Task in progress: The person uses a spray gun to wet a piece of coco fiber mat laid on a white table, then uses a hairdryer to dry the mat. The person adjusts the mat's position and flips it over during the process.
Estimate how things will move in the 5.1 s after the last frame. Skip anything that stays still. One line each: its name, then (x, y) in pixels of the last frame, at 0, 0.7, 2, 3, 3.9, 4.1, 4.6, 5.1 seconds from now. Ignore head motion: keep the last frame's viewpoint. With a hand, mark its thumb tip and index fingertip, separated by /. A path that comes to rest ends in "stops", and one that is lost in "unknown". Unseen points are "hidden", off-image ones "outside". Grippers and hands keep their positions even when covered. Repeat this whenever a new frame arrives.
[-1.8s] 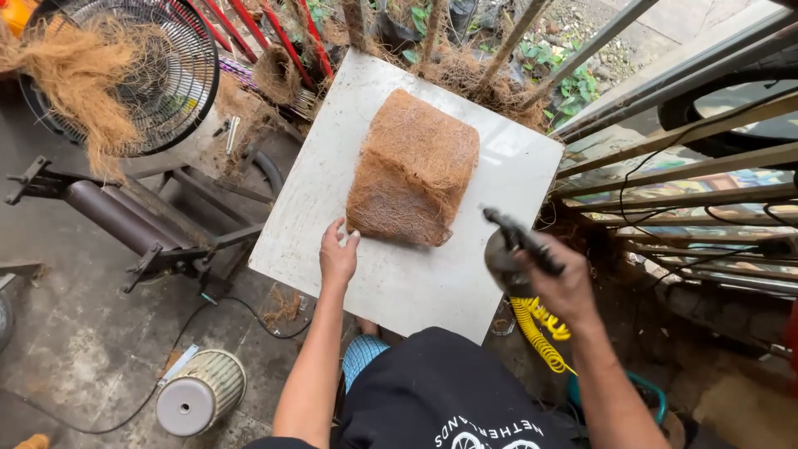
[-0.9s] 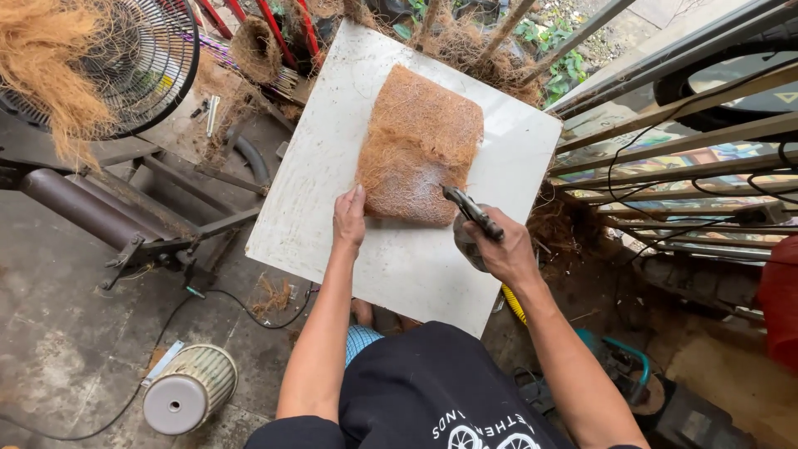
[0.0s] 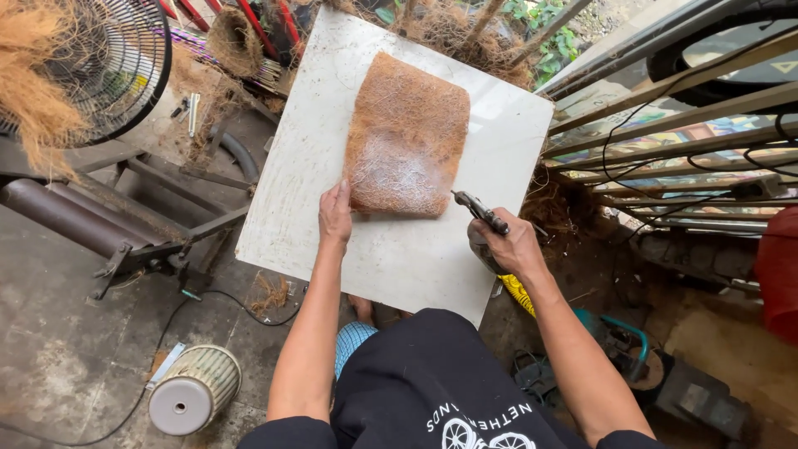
brown coco fiber mat: (407, 137) (414, 136) (397, 159) (402, 170) (403, 171) (401, 179) (402, 185) (398, 193)
metal spray gun with canister: (484, 228) (519, 240) (446, 178) (473, 273) (462, 327) (444, 342) (429, 351) (394, 348)
left hand: (342, 179)/(346, 180) (394, 160)/(406, 134) (374, 260)/(377, 264) (378, 295)/(379, 297) (357, 275)/(350, 265) (354, 279)/(351, 266) stops
right hand: (477, 226)/(485, 227) (531, 232)/(519, 242) (425, 175)/(438, 179) (466, 277)/(468, 269) (460, 332)/(461, 329) (438, 346)/(443, 340) (424, 358)/(430, 353) (382, 352)/(393, 342)

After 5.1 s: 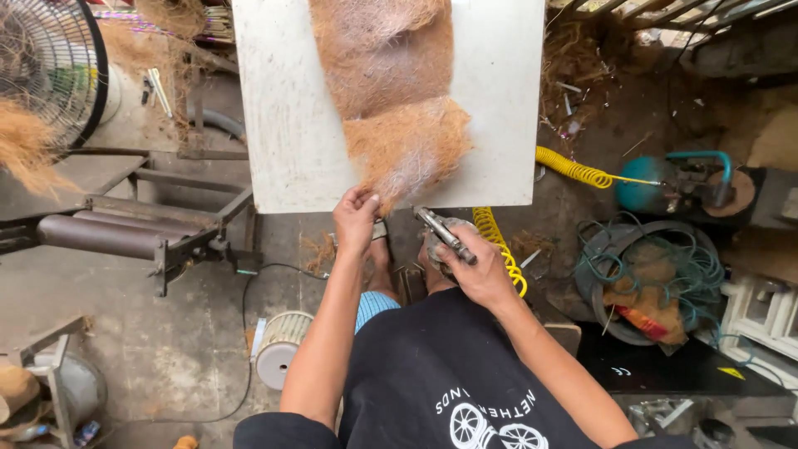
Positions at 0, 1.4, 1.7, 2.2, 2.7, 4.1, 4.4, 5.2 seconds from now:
brown coco fiber mat: (391, 81) outside outside outside outside outside outside outside
metal spray gun with canister: (444, 239) outside outside outside outside outside stops
left hand: (376, 198)/(371, 186) outside outside outside outside outside outside outside
right hand: (433, 247)/(441, 235) outside outside unknown

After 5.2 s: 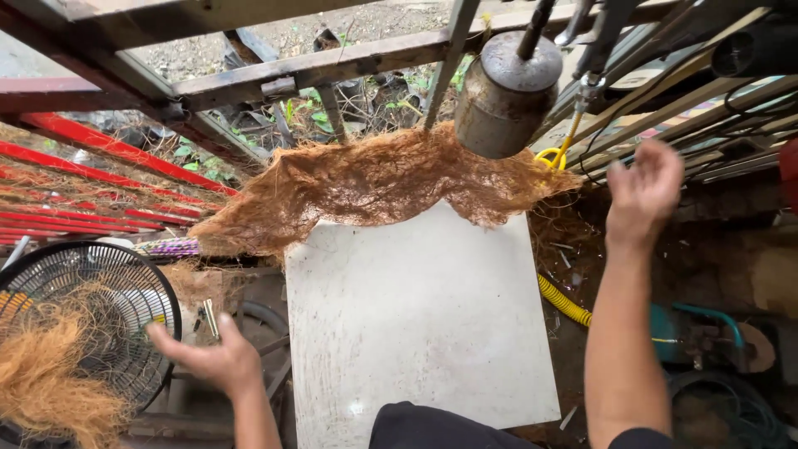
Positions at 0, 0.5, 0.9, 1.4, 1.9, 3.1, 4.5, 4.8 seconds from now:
metal spray gun with canister: (524, 72) (525, 54) (606, 44) (612, 215) (528, 296) (518, 228) (425, 252) (408, 253)
left hand: (217, 317)/(150, 332) (372, 360)/(369, 348) (372, 371)/(386, 379) (422, 309)/(401, 283) (417, 359)/(400, 320) (419, 363)/(401, 323) (412, 364)/(398, 325) (411, 364)/(399, 324)
right hand: (616, 168)/(645, 145) (605, 21)/(610, 19) outside (654, 217)/(644, 242) (533, 284)/(538, 298) (524, 208)/(531, 229) (408, 241)/(428, 258) (387, 249)/(409, 266)

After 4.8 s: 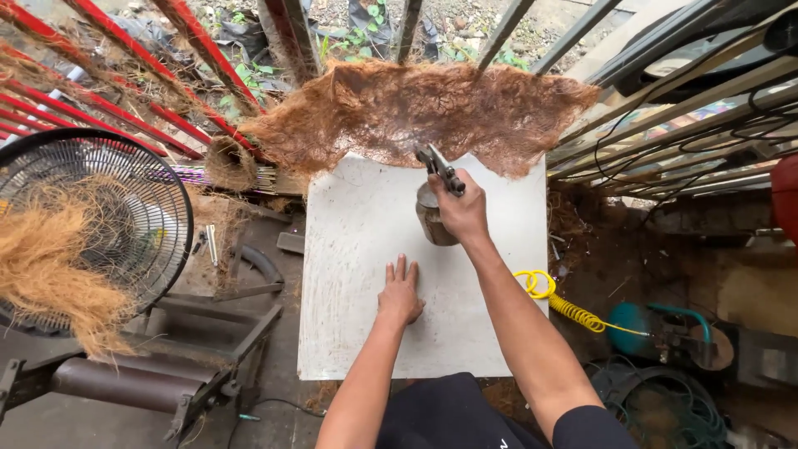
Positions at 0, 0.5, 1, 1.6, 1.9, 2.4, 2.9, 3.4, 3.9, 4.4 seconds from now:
metal spray gun with canister: (438, 193) (381, 178) (351, 178) (397, 189) (427, 159) (527, 182) (562, 203) (536, 222) (502, 215) (427, 204)
left hand: (422, 304)/(414, 266) (418, 303)/(411, 268) (419, 303)/(411, 269) (418, 304)/(411, 269) (416, 307)/(411, 269) (421, 309)/(414, 268) (422, 307)/(415, 267) (422, 307)/(415, 268) (421, 307)/(413, 268) (409, 289)/(401, 260)
right hand: (430, 174)/(446, 196) (371, 165)/(395, 178) (331, 167)/(358, 178) (387, 174)/(401, 186) (414, 155)/(428, 160) (522, 165)/(532, 185) (578, 175)/(574, 193) (544, 196)/(545, 214) (499, 198)/(505, 216) (420, 189)/(434, 203)

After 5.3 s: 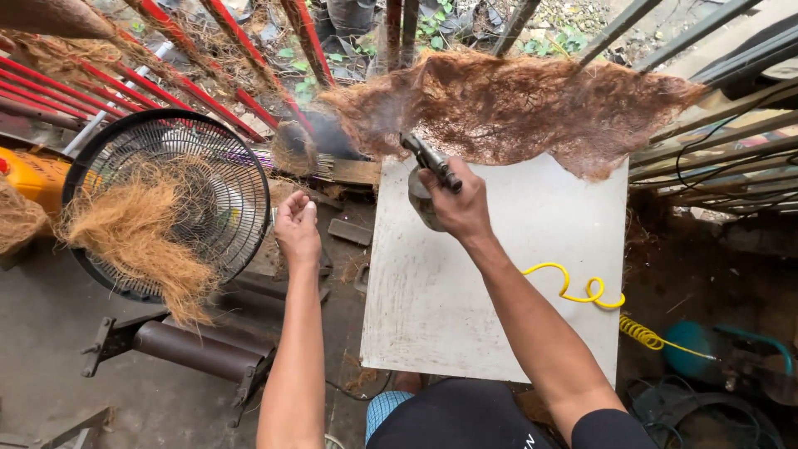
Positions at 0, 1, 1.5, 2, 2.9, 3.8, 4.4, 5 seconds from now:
brown coco fiber mat: (511, 110) (530, 111) (539, 114) (529, 127) (485, 142) (517, 122) stops
metal spray gun with canister: (428, 178) (560, 198) (519, 188) (612, 234) (749, 256) (726, 279) (691, 205) (667, 213)
left hand: (311, 206)/(300, 194) (395, 126)/(401, 123) (411, 179)/(421, 177) (411, 182)/(421, 169) (770, 89)/outside (644, 194)/(642, 146) (432, 287)/(400, 261) (438, 291)/(423, 269)
right hand: (419, 172)/(439, 182) (567, 178)/(567, 193) (514, 171)/(528, 191) (628, 217)/(624, 238) (786, 245)/(766, 257) (742, 271)/(728, 284) (707, 179)/(699, 203) (674, 186)/(672, 204)

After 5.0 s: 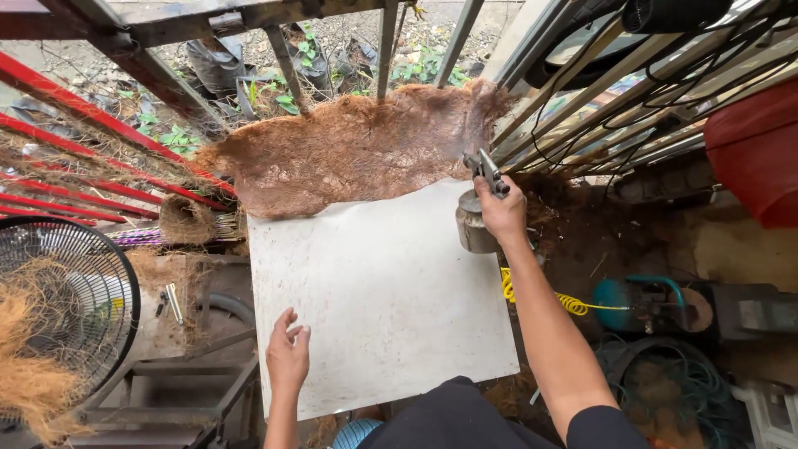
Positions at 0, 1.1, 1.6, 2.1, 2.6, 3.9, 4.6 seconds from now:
metal spray gun with canister: (481, 202) (479, 160) (416, 222) (334, 195) (312, 244) (309, 257) (261, 219)
left hand: (304, 328)/(291, 310) (348, 331)/(328, 309) (342, 337)/(325, 313) (338, 340)/(324, 315) (329, 335)/(318, 311) (211, 292)/(198, 293) (242, 380)/(236, 369)
right hand: (476, 178)/(486, 193) (480, 134)/(484, 149) (404, 198)/(420, 211) (322, 176)/(343, 191) (296, 229)/(320, 237) (293, 258)/(309, 258) (247, 214)/(274, 216)

